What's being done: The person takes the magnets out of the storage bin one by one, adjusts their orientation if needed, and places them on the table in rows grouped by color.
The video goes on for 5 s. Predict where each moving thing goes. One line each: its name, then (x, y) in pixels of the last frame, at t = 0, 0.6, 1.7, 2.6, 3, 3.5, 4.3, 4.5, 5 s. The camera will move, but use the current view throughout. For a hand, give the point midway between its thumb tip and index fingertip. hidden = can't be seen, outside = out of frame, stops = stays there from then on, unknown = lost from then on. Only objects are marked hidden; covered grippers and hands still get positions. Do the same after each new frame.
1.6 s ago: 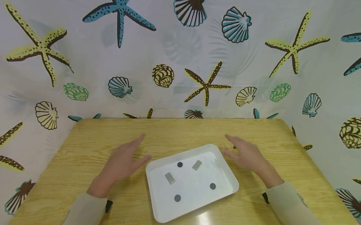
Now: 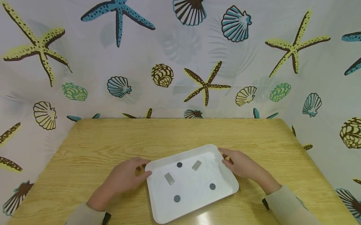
white plastic tray: (191, 182) (191, 182) (191, 183) (188, 177) (187, 174) (185, 171) (179, 165) (178, 164) (176, 162)
round black magnet: (212, 186) (212, 186) (212, 186) (208, 183) (207, 182) (204, 180) (198, 176) (197, 175) (195, 173)
round black magnet: (177, 199) (177, 199) (177, 199) (173, 191) (171, 188) (168, 184) (163, 177) (162, 175) (160, 173)
left hand: (145, 162) (145, 162) (146, 164) (144, 161) (143, 157) (142, 154) (140, 147) (139, 145) (138, 143)
right hand: (207, 151) (207, 151) (207, 151) (206, 150) (205, 149) (204, 148) (201, 146) (199, 145) (198, 144)

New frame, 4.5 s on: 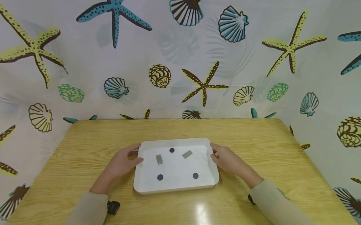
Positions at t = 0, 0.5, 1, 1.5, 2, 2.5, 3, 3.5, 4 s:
right hand: (198, 145) (197, 144) (196, 144) (195, 143) (194, 142) (190, 142) (184, 152) (181, 159) (181, 163)

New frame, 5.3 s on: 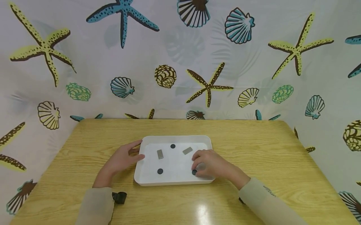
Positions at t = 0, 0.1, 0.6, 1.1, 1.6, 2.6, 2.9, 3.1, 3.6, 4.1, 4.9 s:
round black magnet: (195, 172) (195, 172) (195, 172) (197, 165) (201, 158) (216, 146) (219, 145) (221, 145) (220, 149) stops
right hand: (184, 167) (184, 167) (185, 166) (187, 161) (190, 154) (203, 144) (206, 143) (208, 143) (207, 147) (206, 147) (204, 141)

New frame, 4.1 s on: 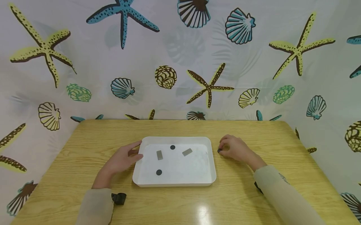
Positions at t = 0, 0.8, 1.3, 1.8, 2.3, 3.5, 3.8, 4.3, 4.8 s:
right hand: (206, 148) (205, 142) (196, 140) (184, 142) (173, 148) (158, 157) (157, 159) (155, 164) (152, 166)

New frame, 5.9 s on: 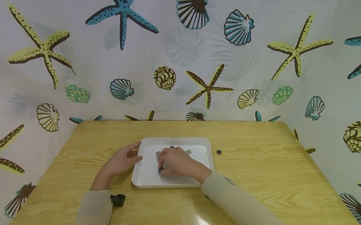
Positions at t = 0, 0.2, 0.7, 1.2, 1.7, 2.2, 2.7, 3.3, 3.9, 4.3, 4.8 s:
round black magnet: (161, 169) (163, 166) (168, 161) (174, 156) (184, 152) (195, 149) (206, 147) (216, 148) (225, 148) (229, 148) (232, 151)
right hand: (154, 165) (156, 162) (159, 157) (166, 153) (175, 149) (184, 146) (195, 145) (203, 146) (211, 145) (215, 146) (217, 148)

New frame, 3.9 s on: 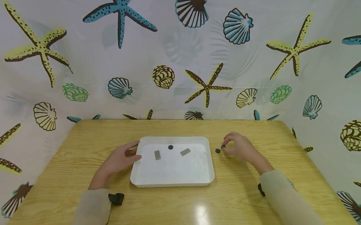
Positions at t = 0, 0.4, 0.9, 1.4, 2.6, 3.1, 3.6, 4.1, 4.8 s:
round black magnet: (223, 147) (227, 147) (230, 150) (231, 150) hidden (231, 152) stops
right hand: (210, 144) (214, 145) (216, 147) (217, 148) (215, 145) (206, 140) (194, 138) (181, 140) (171, 143)

